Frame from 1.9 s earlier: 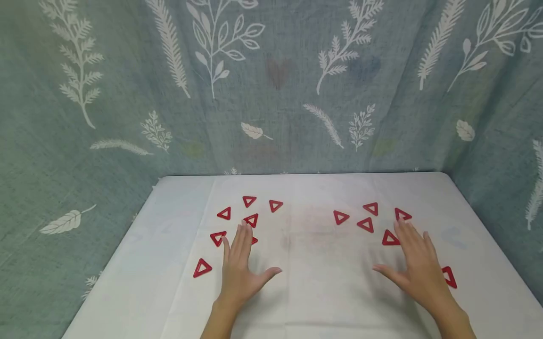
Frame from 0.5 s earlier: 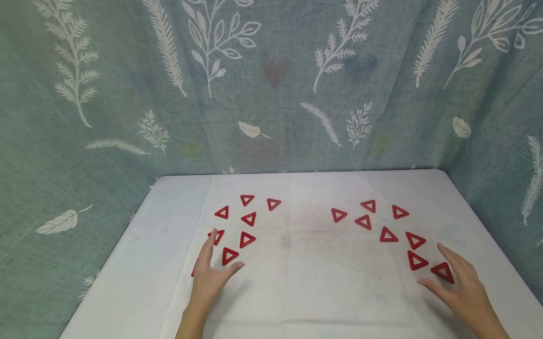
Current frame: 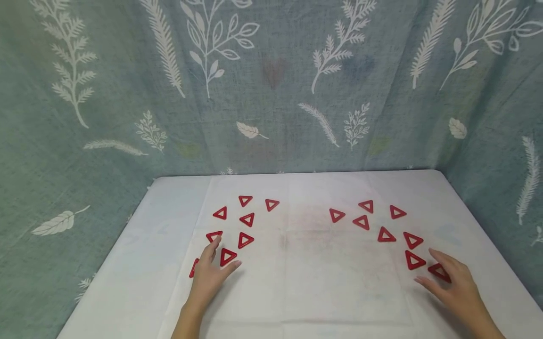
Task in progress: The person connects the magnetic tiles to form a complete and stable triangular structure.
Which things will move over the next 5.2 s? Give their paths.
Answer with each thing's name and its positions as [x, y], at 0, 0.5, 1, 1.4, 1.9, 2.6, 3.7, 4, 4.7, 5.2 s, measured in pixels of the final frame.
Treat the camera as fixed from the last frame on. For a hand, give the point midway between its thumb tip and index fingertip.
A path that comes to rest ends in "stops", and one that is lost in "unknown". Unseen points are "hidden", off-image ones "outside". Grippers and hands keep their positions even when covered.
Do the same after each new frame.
red and yellow triangular magnetic tile: [227, 256] [227, 256] [229, 258] [230, 260] [235, 264] [245, 266] [266, 264] [273, 263] [284, 259] [294, 256]
red and yellow triangular magnetic tile: [414, 261] [414, 261] [411, 261] [406, 266] [398, 271] [383, 270] [355, 265] [347, 264] [328, 258] [321, 257]
left hand: [221, 248] [221, 252] [222, 255] [222, 257] [226, 263] [236, 266] [257, 263] [264, 261] [275, 257] [284, 253]
right hand: [409, 263] [401, 261] [399, 264] [392, 268] [385, 273] [373, 269] [345, 266] [338, 263] [318, 258] [311, 256]

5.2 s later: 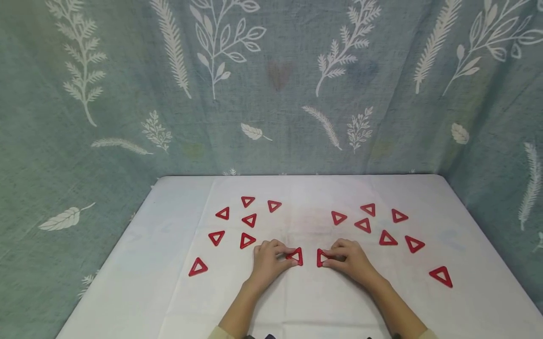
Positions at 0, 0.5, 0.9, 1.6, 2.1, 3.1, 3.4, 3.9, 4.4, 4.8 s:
red and yellow triangular magnetic tile: [387, 239] [387, 239] [387, 239] [387, 239] [387, 239] [387, 239] [386, 239] [383, 240] [375, 243] [367, 247]
left hand: [286, 254] [293, 253] [294, 253] [295, 256] stops
right hand: [313, 257] [309, 255] [307, 255] [311, 253] [334, 248] [374, 238] [374, 238] [368, 240] [361, 242] [354, 247]

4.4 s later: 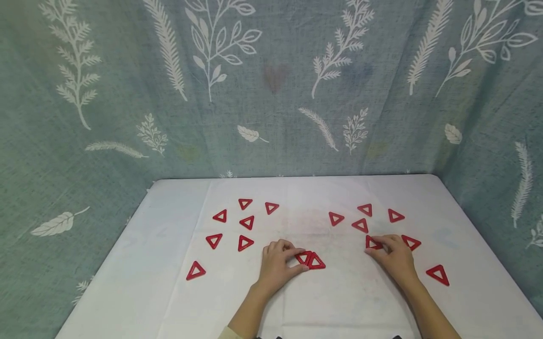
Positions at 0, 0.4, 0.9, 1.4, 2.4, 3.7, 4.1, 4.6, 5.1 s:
red and yellow triangular magnetic tile: [372, 243] [364, 247] [352, 252] [341, 255] [327, 259] [321, 252] [321, 251] [317, 249] [316, 248]
right hand: [359, 243] [352, 247] [339, 252] [328, 255] [313, 258] [349, 227] [332, 219] [324, 219] [321, 219]

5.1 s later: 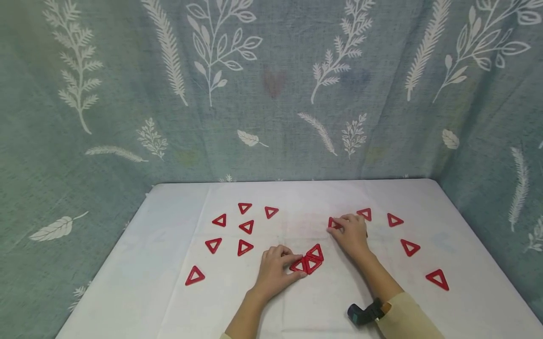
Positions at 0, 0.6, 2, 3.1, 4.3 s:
red and yellow triangular magnetic tile: [300, 266] [300, 265] [304, 266] [310, 275] [313, 283]
red and yellow triangular magnetic tile: [316, 252] [311, 249] [311, 248] [312, 253] [307, 259]
red and yellow triangular magnetic tile: [334, 224] [334, 233] [328, 263] [328, 265] [327, 268]
right hand: [321, 223] [321, 233] [317, 260] [317, 264] [319, 268]

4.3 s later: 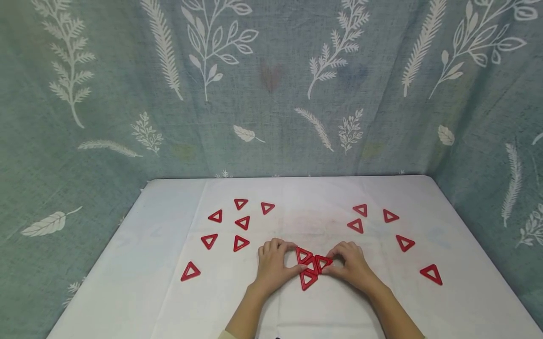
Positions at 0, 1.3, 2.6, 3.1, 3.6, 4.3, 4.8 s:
red and yellow triangular magnetic tile: [308, 279] [306, 279] [301, 277] [303, 265] [302, 262] [303, 262] [309, 262]
red and yellow triangular magnetic tile: [303, 255] [305, 257] [309, 265] hidden hidden hidden [313, 260]
left hand: [291, 255] [291, 258] [295, 263] [293, 266] [286, 261] [289, 260] [299, 264]

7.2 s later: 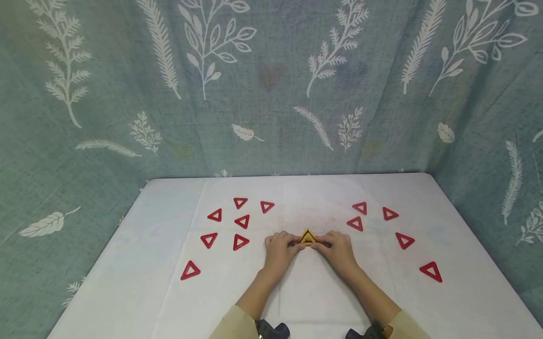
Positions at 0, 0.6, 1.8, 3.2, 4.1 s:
red and yellow triangular magnetic tile: [308, 239] [306, 224] [306, 206] stops
red and yellow triangular magnetic tile: [308, 240] [306, 225] [306, 207] stops
red and yellow triangular magnetic tile: [307, 236] [305, 221] [305, 203] stops
red and yellow triangular magnetic tile: [309, 238] [307, 223] [307, 205] stops
left hand: [293, 242] [290, 224] [289, 209] [266, 236] [231, 239]
right hand: [303, 242] [301, 225] [303, 206] [338, 223] [346, 221]

